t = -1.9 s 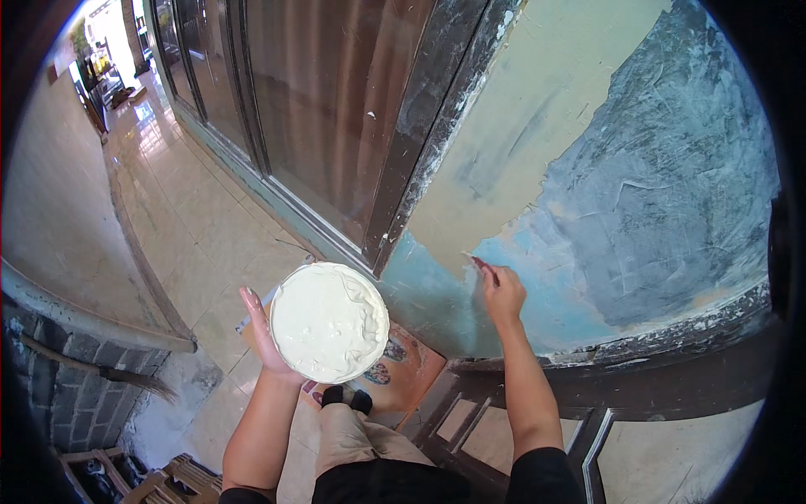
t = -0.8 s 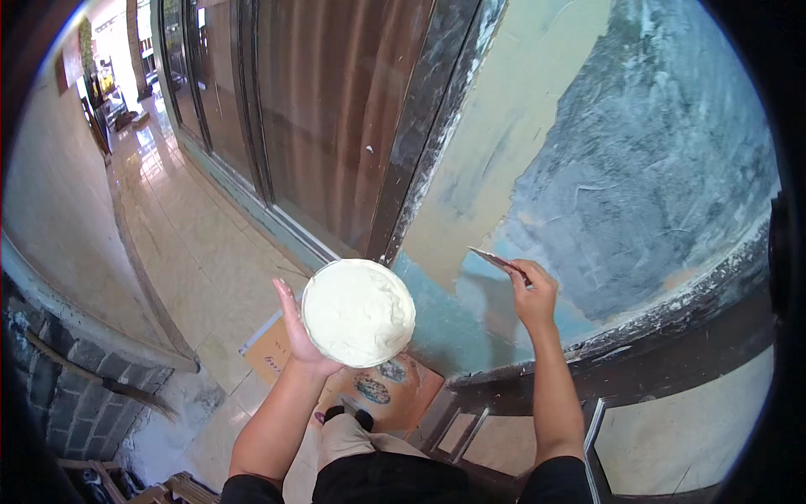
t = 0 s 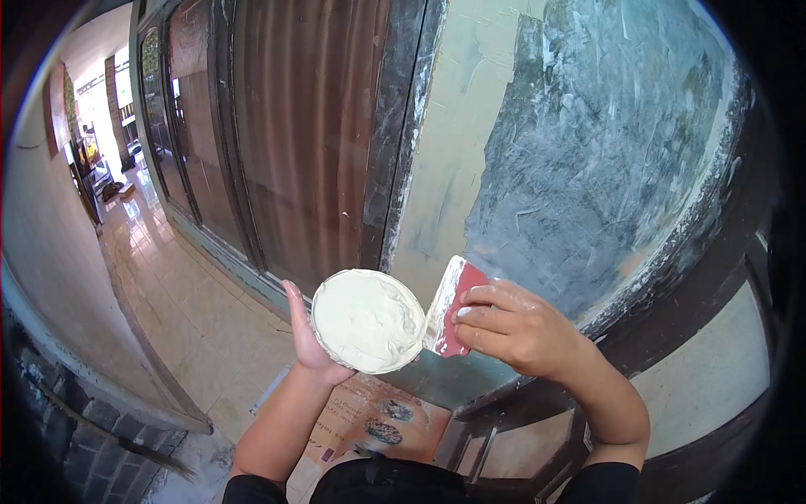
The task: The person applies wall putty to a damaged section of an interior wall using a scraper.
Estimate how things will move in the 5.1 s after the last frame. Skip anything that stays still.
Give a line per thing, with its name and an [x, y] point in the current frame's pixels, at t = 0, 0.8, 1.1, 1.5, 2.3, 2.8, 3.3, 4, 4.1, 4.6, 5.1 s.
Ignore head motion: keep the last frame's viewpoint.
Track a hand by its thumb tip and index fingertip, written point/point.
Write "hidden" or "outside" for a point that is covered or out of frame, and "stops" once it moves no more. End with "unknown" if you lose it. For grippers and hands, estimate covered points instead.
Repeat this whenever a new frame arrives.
round tub of white putty: [368, 321] [351, 309] [344, 305] [338, 306] [345, 329] [317, 324] [327, 330] hidden hidden hidden [324, 328]
red plastic putty scraper: [456, 306] [438, 313] [439, 304] [432, 298] [414, 273] [457, 310] [455, 304] [452, 298] [450, 299] [450, 302] [458, 293]
left hand: [284, 281]/[375, 273] [270, 267]/[356, 262] [264, 264]/[350, 260] [259, 263]/[345, 261] [265, 282]/[348, 282] [242, 300]/[307, 283] [255, 307]/[315, 292] unknown
right hand: [478, 346]/[464, 331] [467, 343]/[451, 325] [467, 331]/[458, 312] [455, 326]/[446, 307] [429, 298]/[425, 288] [463, 312]/[466, 310] [459, 308]/[463, 307] [457, 303]/[460, 302] [456, 305]/[459, 304] [456, 308]/[458, 307] [468, 299]/[469, 297]

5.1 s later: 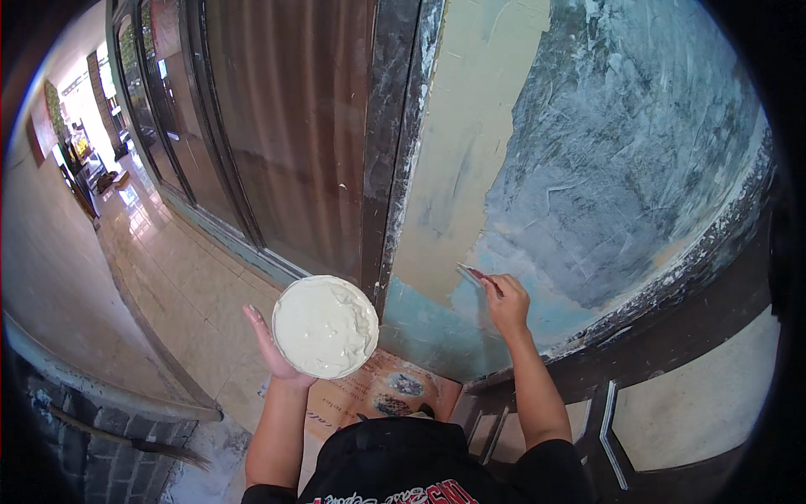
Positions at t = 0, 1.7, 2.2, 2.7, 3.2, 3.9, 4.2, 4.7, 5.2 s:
round tub of white putty: [325, 326] [321, 342] [325, 340] [328, 339] [332, 338] [327, 343] [326, 344] [326, 346] [337, 345]
red plastic putty scraper: [476, 273] [394, 337] [472, 291] [464, 305] [464, 300] [457, 310] [464, 293] [465, 291] [479, 291]
right hand: [487, 281]/[488, 278] [425, 364]/[407, 352] [485, 301]/[483, 295] [468, 306]/[472, 305] [469, 305]/[471, 303] [463, 312]/[465, 311] [468, 301]/[470, 299] [471, 299]/[474, 297] [485, 298]/[487, 297]

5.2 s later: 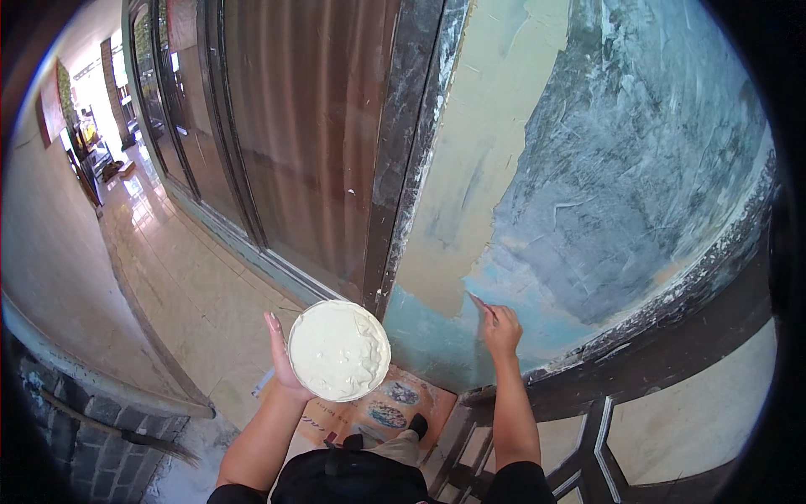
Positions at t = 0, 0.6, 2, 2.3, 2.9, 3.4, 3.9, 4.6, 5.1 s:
round tub of white putty: [339, 350] [349, 328] [357, 325] [374, 323] [416, 331] [389, 320] [361, 298] [356, 251] [360, 196]
red plastic putty scraper: [481, 304] [445, 320] [446, 339] [473, 322] [477, 283] [531, 252] [577, 150] [630, 6] outside
left hand: [263, 314]/[338, 305] [266, 287]/[359, 283] [273, 276]/[367, 278] [283, 272]/[385, 273] [329, 283]/[419, 281] [304, 283]/[387, 273] [275, 267]/[353, 249] [265, 230]/[348, 204] [272, 173]/[357, 155]
right hand: [487, 311]/[489, 309] [465, 352]/[452, 342] [464, 372]/[453, 360] [485, 354]/[478, 340] [494, 312]/[487, 298] [544, 253]/[549, 245] [568, 138]/[595, 129] outside unknown

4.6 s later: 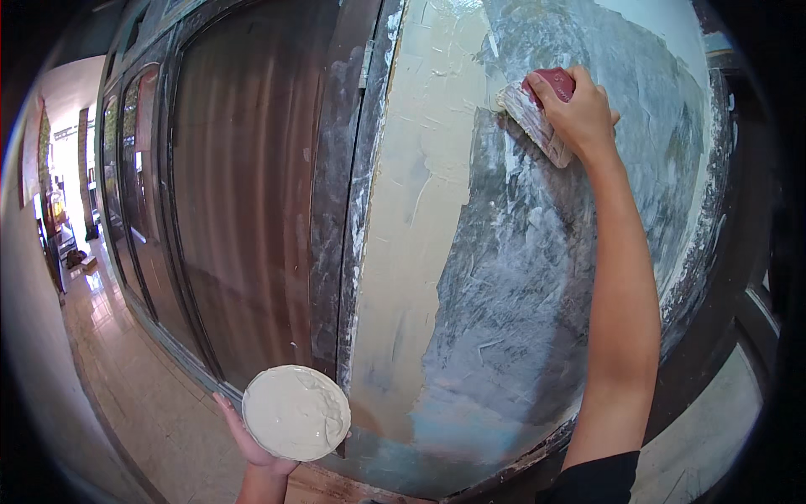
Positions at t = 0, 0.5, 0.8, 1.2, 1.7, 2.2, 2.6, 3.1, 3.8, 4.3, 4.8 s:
round tub of white putty: [296, 412] [293, 365] [298, 353] [307, 347] [302, 337] [299, 334] [298, 334] [294, 337] [295, 338] [288, 340] [289, 342]
red plastic putty scraper: [539, 112] [527, 67] [535, 65] [537, 59] [539, 58] [535, 55] [537, 49] [527, 49] [561, 58] [547, 68] [546, 68]
left hand: [216, 394]/[284, 371] [215, 343]/[286, 326] [218, 328]/[292, 312] [226, 320]/[299, 306] [222, 315]/[290, 297] [223, 312]/[293, 297] [222, 313]/[287, 295] [219, 317]/[284, 298] [217, 320]/[281, 300] [214, 320]/[280, 304] [214, 322]/[278, 306]
right hand: [530, 80]/[560, 79] [518, 37]/[551, 34] [520, 34]/[554, 30] [520, 30]/[553, 26] [515, 30]/[545, 22] [514, 31]/[546, 21] [513, 25]/[544, 15] [511, 25]/[546, 21] [541, 26]/[572, 36] [533, 33]/[567, 40] [529, 36]/[563, 40]

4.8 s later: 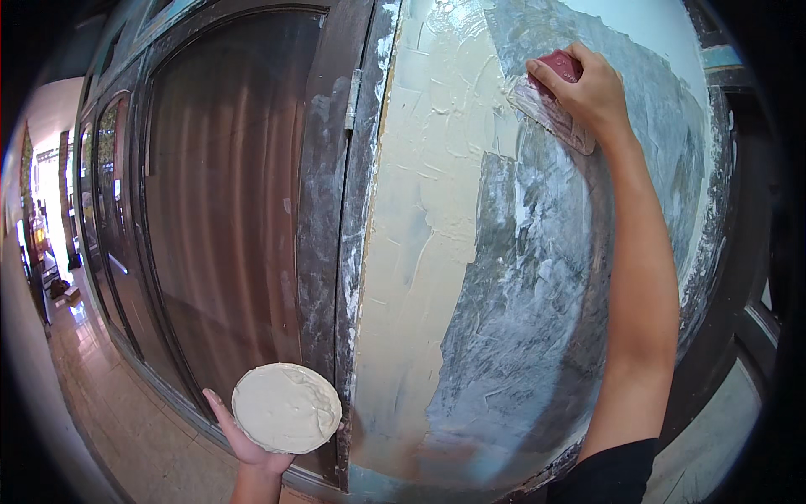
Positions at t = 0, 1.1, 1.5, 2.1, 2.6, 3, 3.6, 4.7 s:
round tub of white putty: [287, 408] [283, 409] [279, 412] [276, 415] [323, 439] [381, 483] outside outside
red plastic putty scraper: [550, 97] [552, 85] [549, 83] [553, 73] [586, 164] [435, 448] [444, 484] outside
left hand: [206, 391]/[272, 372] [204, 394]/[271, 373] [200, 397]/[268, 373] [196, 403]/[259, 379] [230, 420]/[312, 398] [287, 458]/[375, 441] [271, 484]/[343, 472] [282, 489]/[355, 478]
right hand: [535, 62]/[568, 65] [532, 52]/[563, 55] [531, 48]/[561, 56] [546, 33]/[573, 55] [591, 114]/[566, 130] [423, 421]/[414, 429] [452, 479]/[451, 472] outside

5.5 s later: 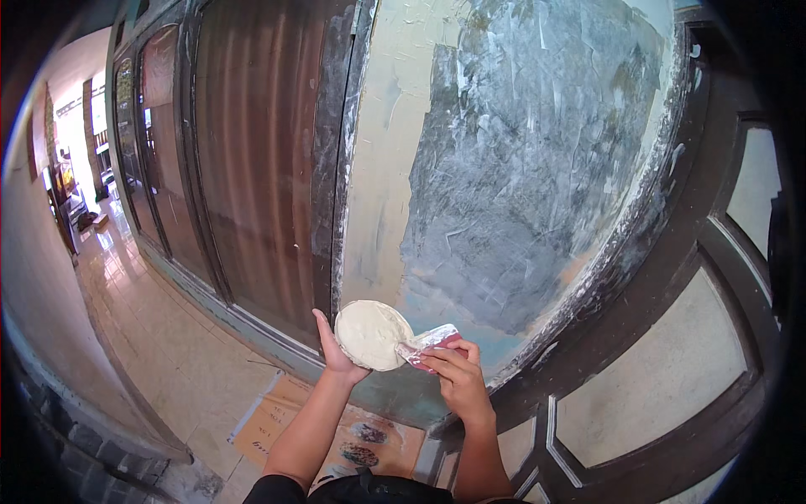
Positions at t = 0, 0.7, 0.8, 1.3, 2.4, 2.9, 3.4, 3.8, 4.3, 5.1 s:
round tub of white putty: [374, 335] [379, 332] [380, 328] [383, 320] [343, 295] [332, 282] [335, 276] [332, 276] [327, 276] [319, 277]
red plastic putty scraper: [431, 346] [438, 328] [443, 322] [431, 298] [484, 95] [484, 54] [482, 48] [477, 46] stops
left hand: [311, 309]/[373, 303] [318, 306]/[381, 299] [319, 303]/[381, 296] [325, 291]/[385, 288] [283, 273]/[339, 263] [274, 263]/[325, 250] [279, 257]/[333, 247] [275, 258]/[327, 247] [270, 260]/[324, 247] [263, 262]/[310, 248]
right hand: [438, 370]/[423, 359] [444, 349]/[432, 338] [445, 343]/[435, 330] [434, 321]/[424, 305] [473, 78]/[501, 70] [471, 33]/[501, 27] [472, 27]/[499, 18] [464, 29]/[488, 19] stops

